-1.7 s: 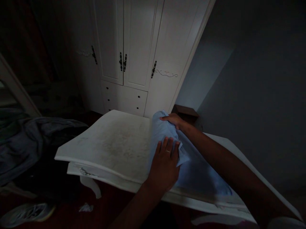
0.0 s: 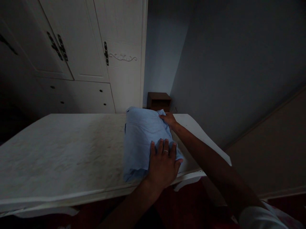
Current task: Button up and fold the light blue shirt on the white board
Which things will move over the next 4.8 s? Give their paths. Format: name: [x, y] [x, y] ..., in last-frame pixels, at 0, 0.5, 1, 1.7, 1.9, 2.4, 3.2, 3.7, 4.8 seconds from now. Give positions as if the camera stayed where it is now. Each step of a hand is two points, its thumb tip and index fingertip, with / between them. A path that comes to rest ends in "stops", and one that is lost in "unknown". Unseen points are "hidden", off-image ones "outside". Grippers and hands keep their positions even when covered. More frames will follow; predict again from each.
light blue shirt: [147, 139] [148, 141] [149, 141] [149, 142] [147, 142] [147, 144] [148, 145] stops
left hand: [179, 161]/[175, 145] [180, 168]/[173, 147] [174, 172]/[172, 155] [136, 167]/[138, 147] [130, 167]/[141, 149] [121, 177]/[137, 160] [147, 161]/[142, 138] [144, 155]/[142, 139] [144, 160]/[146, 142]
right hand: [159, 117]/[158, 117] [146, 120]/[149, 113] [150, 120]/[152, 117] [139, 127]/[147, 118] [140, 137]/[145, 125] [152, 130]/[152, 126] [126, 118]/[129, 113] [127, 116]/[131, 112] [156, 118]/[159, 119]

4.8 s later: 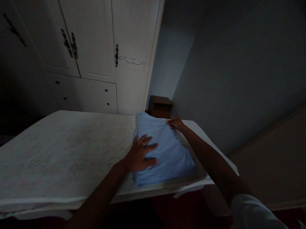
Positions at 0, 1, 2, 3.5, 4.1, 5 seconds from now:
left hand: [157, 163]/[157, 145] [154, 156]/[156, 146] [147, 177]/[142, 160] [156, 161]/[152, 143] [155, 168]/[157, 151] [135, 138]/[134, 139]
right hand: [165, 122]/[167, 123] [169, 149]/[167, 136] [170, 151]/[168, 137] [159, 129]/[158, 128] [136, 122]/[136, 116] [170, 121]/[171, 121]

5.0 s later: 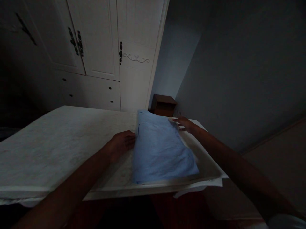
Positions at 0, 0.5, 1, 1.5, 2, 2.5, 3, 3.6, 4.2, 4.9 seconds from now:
light blue shirt: [160, 146] [160, 146] [159, 147] [179, 145] [196, 143] [193, 138] [197, 139] [196, 139] [199, 142] [198, 144]
left hand: [135, 134]/[133, 135] [142, 129]/[137, 131] [145, 133]/[140, 125] [169, 135]/[161, 126] [186, 131]/[176, 124] [212, 176]/[206, 158] [212, 175]/[207, 158] [212, 176]/[205, 161] [195, 174]/[195, 164] [132, 155]/[134, 151]
right hand: [172, 119]/[173, 120] [167, 122]/[170, 124] [168, 125]/[168, 122] [185, 124]/[185, 121] [196, 121]/[200, 120] [168, 116]/[170, 110] [170, 117]/[173, 112] unknown

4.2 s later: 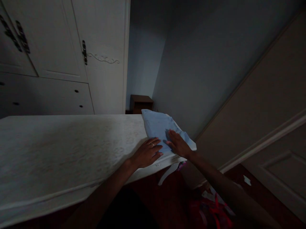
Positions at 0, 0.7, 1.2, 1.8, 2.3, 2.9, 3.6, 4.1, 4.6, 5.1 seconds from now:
left hand: [161, 154]/[162, 147] [105, 150]/[108, 148] [83, 151]/[88, 152] [97, 156]/[92, 164] [93, 156]/[92, 163] [94, 157]/[97, 158] [94, 158]/[97, 161] [95, 156]/[97, 155] [95, 151]/[99, 154] [133, 140]/[134, 140]
right hand: [167, 142]/[167, 131] [166, 149]/[162, 143] [120, 157]/[118, 159] [127, 153]/[125, 157] [124, 155]/[123, 158] [124, 156]/[122, 160] [123, 157]/[121, 161] [123, 158]/[121, 162] [129, 157]/[123, 162] [132, 166]/[128, 176]

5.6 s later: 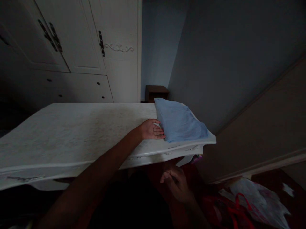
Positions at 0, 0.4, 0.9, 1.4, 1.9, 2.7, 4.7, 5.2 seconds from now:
light blue shirt: [178, 121] [179, 120] [160, 123] [135, 127] [111, 133] [118, 134] [85, 149] [80, 149]
left hand: [161, 124]/[162, 127] [167, 124]/[166, 126] unknown
right hand: [165, 172]/[163, 184] [170, 170]/[167, 181] [178, 161]/[173, 171] [157, 154]/[154, 163] [135, 125]/[135, 122] [143, 112]/[143, 111] [135, 114]/[135, 116] [103, 132]/[96, 122]

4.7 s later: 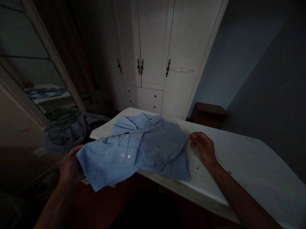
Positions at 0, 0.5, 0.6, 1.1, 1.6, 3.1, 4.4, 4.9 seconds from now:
light blue shirt: [141, 148] [142, 147] [142, 147] [144, 144] [145, 146] [153, 148] [145, 148] [146, 148]
left hand: [87, 152]/[91, 145] [138, 130]/[138, 125] [141, 129]/[140, 125] [120, 112]/[119, 113] [124, 127]/[117, 117] [128, 160]/[126, 159] [139, 168]/[140, 164] [146, 176]/[143, 186]
right hand: [193, 135]/[190, 136] [160, 141]/[157, 130] [154, 141]/[150, 130] [162, 141]/[159, 141] [169, 148]/[164, 144] [201, 130]/[201, 127] [150, 172]/[147, 176] [153, 175]/[154, 168]

